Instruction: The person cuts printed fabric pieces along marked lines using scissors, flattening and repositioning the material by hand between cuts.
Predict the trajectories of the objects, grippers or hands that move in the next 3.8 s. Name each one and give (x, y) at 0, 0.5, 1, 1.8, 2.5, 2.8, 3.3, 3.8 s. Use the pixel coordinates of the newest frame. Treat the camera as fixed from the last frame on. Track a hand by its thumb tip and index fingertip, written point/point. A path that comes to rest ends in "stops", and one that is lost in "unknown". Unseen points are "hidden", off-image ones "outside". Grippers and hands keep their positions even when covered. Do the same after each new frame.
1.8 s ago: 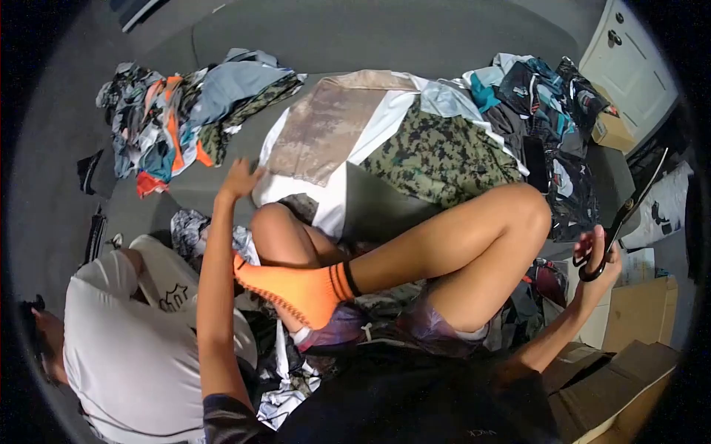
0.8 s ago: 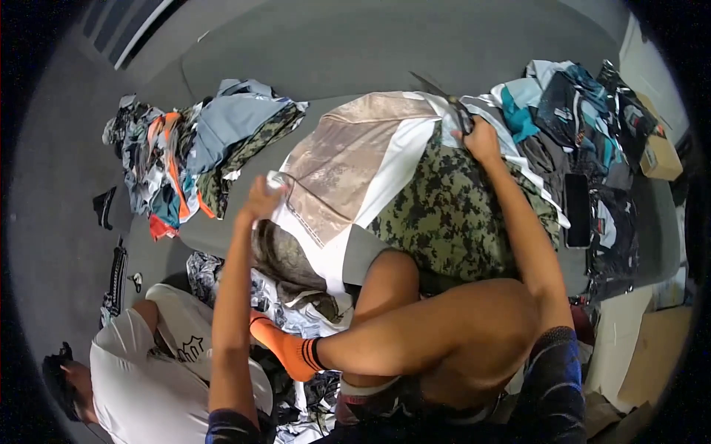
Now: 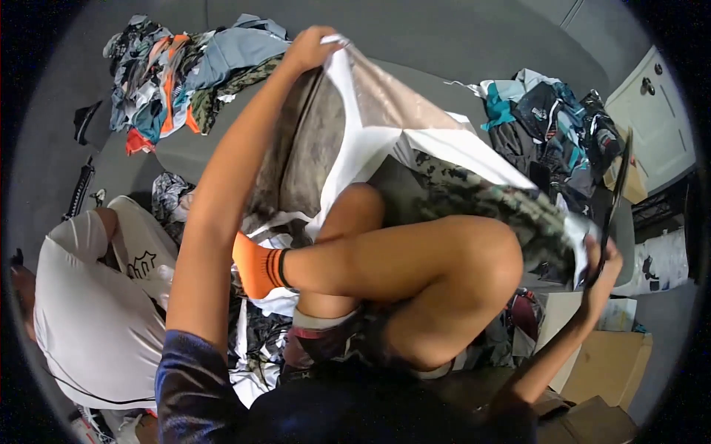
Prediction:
large black scissors: (613, 211) (574, 191) (471, 123) (585, 113) (462, 221) (387, 236) (383, 233) (384, 230)
white fabric sheet with camouflage printed panels: (400, 133) (397, 154) (365, 149) (330, 148) (356, 155) (366, 163) (359, 162) (362, 170)
left hand: (336, 47)/(335, 45) (373, 134)/(364, 108) (256, 154)/(266, 123) (190, 223)/(185, 182) (283, 156)/(300, 132) (314, 183)/(317, 141) (303, 194)/(320, 139) (296, 191)/(316, 139)
right hand: (591, 238)/(586, 251) (546, 215)/(542, 225) (477, 152)/(481, 149) (562, 151)/(563, 156) (474, 267)/(463, 274) (405, 269)/(417, 279) (402, 260)/(420, 266) (399, 261)/(416, 261)

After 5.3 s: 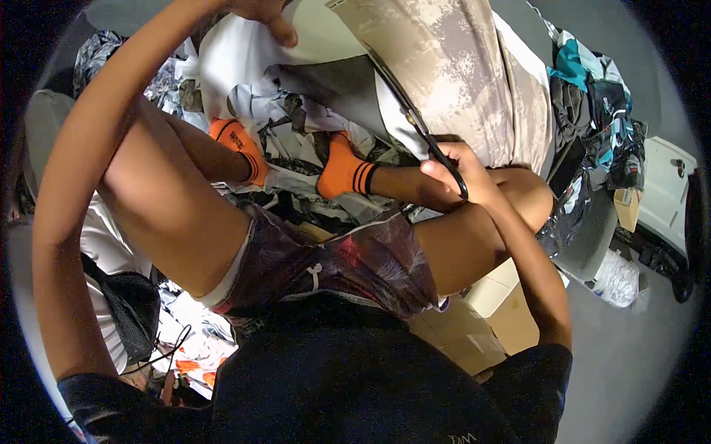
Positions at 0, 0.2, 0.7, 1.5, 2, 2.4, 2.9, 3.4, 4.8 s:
large black scissors: (413, 118) (432, 125) (425, 120) (426, 121) (420, 119) (410, 110) (422, 116) (420, 116) (415, 109)
white fabric sheet with camouflage printed panels: (405, 55) (427, 67) hidden hidden (421, 62) (420, 59) (419, 57) hidden (416, 53)
left hand: (271, 41)/outside (317, 49)/outside unknown
right hand: (425, 164)/(440, 174) (437, 172)/(450, 183) (431, 168)/(448, 180) (433, 168)/(451, 182) (428, 167)/(443, 182) (424, 161)/(438, 176) (437, 159)/(447, 179) (432, 161)/(445, 180) (420, 155)/(438, 173)

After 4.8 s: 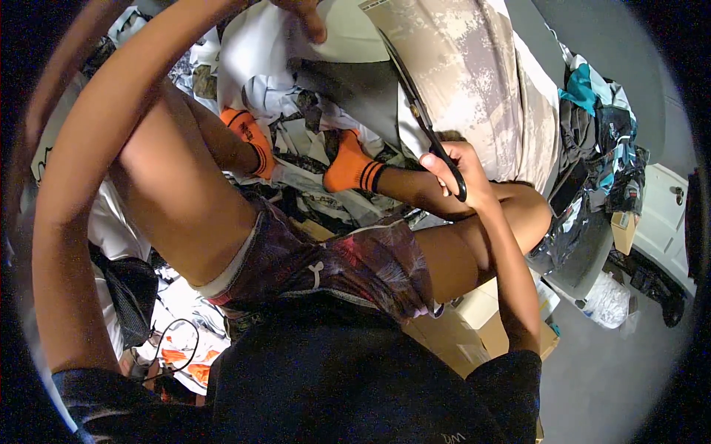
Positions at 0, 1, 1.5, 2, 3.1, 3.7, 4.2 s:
large black scissors: (419, 112) (414, 102) (415, 101) (416, 100) (428, 83) stops
right hand: (423, 158)/(439, 177) (420, 149)/(438, 169) (421, 146)/(438, 168) (419, 145)/(439, 168) (448, 121)/(467, 152) (445, 123)/(469, 149) (440, 124)/(464, 147)

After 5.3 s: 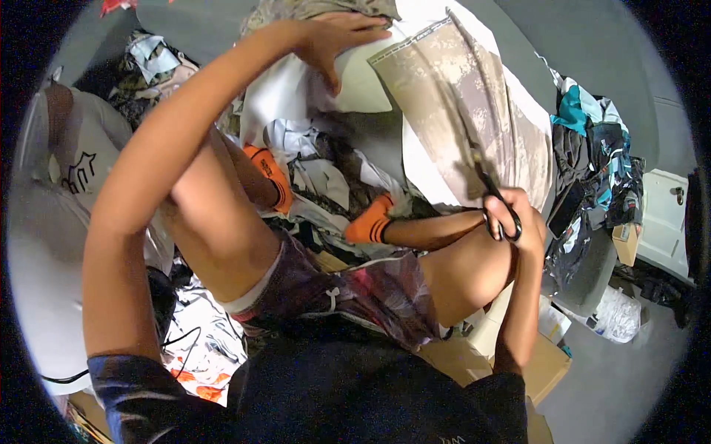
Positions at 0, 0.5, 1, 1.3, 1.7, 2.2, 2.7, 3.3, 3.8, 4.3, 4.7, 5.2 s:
large black scissors: (477, 158) (573, 181) (617, 121) (616, 128) (615, 135) (556, 139) (639, 150) (491, 200) (427, 199) (420, 193) stops
white fabric sheet with camouflage printed panels: (422, 94) (466, 116) (463, 105) (479, 108) (476, 106) (469, 99) (479, 104) (471, 97) (462, 96) (470, 105) (476, 104) (470, 106)
left hand: (332, 81)/(389, 33) (395, 55)/(405, 43) (462, 45)/(474, 30) (482, 63)/(489, 49) (485, 37)/(489, 28) (427, 13)/(425, 0) (490, 55)/(486, 39) (420, 62)/(438, 26) (380, 58)/(407, 12) (438, 127)/(478, 107) (428, 130)/(469, 114) (431, 130)/(469, 115)
right hand: (490, 196)/(495, 219) (556, 184)/(553, 190) (604, 143)/(608, 139) (615, 121)/(620, 118) (598, 137)/(600, 130) (562, 174)/(567, 172) (626, 156)/(627, 161) (481, 230)/(460, 235) (400, 231)/(399, 248) (394, 229)/(397, 245) (391, 233)/(399, 251) (390, 232)/(390, 245)

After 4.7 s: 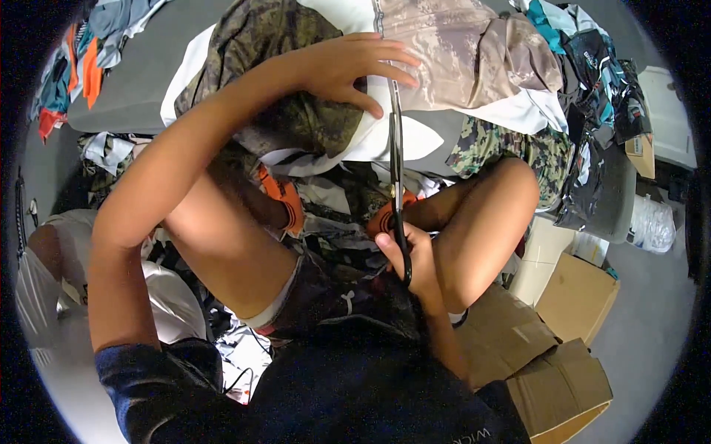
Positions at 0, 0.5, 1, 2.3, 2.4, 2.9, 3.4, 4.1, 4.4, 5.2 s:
large black scissors: (398, 189) (396, 190) (400, 192) (400, 180) (401, 181) (400, 197) (399, 164) (400, 165) (403, 178) (398, 148)
white fabric sheet with camouflage printed panels: (417, 69) (413, 73) (413, 76) (413, 81) (413, 83) (412, 78) stops
left hand: (375, 120)/(415, 83) (380, 117)/(416, 82) (372, 120)/(419, 77) (376, 119)/(420, 69) (375, 119)/(418, 69) (379, 110)/(421, 62) (373, 106)/(417, 57) unknown
right hand: (378, 239)/(392, 253) (378, 238)/(383, 249) (380, 242)/(392, 257) (381, 229)/(397, 246) (383, 229)/(398, 248) (391, 246)/(396, 258) (387, 215)/(403, 234) (387, 218)/(399, 236) (390, 229)/(400, 245) (388, 195)/(399, 223)

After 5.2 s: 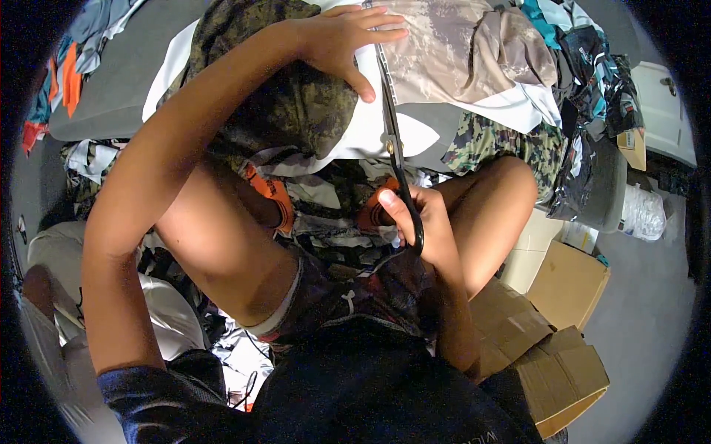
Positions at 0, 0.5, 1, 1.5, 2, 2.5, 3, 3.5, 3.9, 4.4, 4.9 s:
large black scissors: (394, 145) (392, 184) (476, 79) (457, 57) (407, 195) (381, 187) (382, 167) (381, 169) (380, 170) (379, 171) (380, 176)
white fabric sheet with camouflage printed panels: (405, 67) (400, 65) (381, 56) (399, 64) (370, 66) (385, 79) (384, 84) (385, 84) (385, 83) hidden hidden
left hand: (362, 102)/(408, 32) (367, 67)/(396, 7) (215, 91)/(219, 27) (302, 151)/(300, 138) (279, 72)/(264, 4) (342, 96)/(380, 50) (344, 110)/(383, 54) (351, 117)/(380, 49) (351, 117)/(379, 45) unknown
right hand: (385, 195)/(397, 222) (381, 235)/(398, 252) (456, 127)/(462, 130) (461, 108)/(463, 98) (397, 244)/(405, 249) (376, 242)/(385, 247) (372, 221)/(383, 228) (370, 222)/(384, 232) unknown

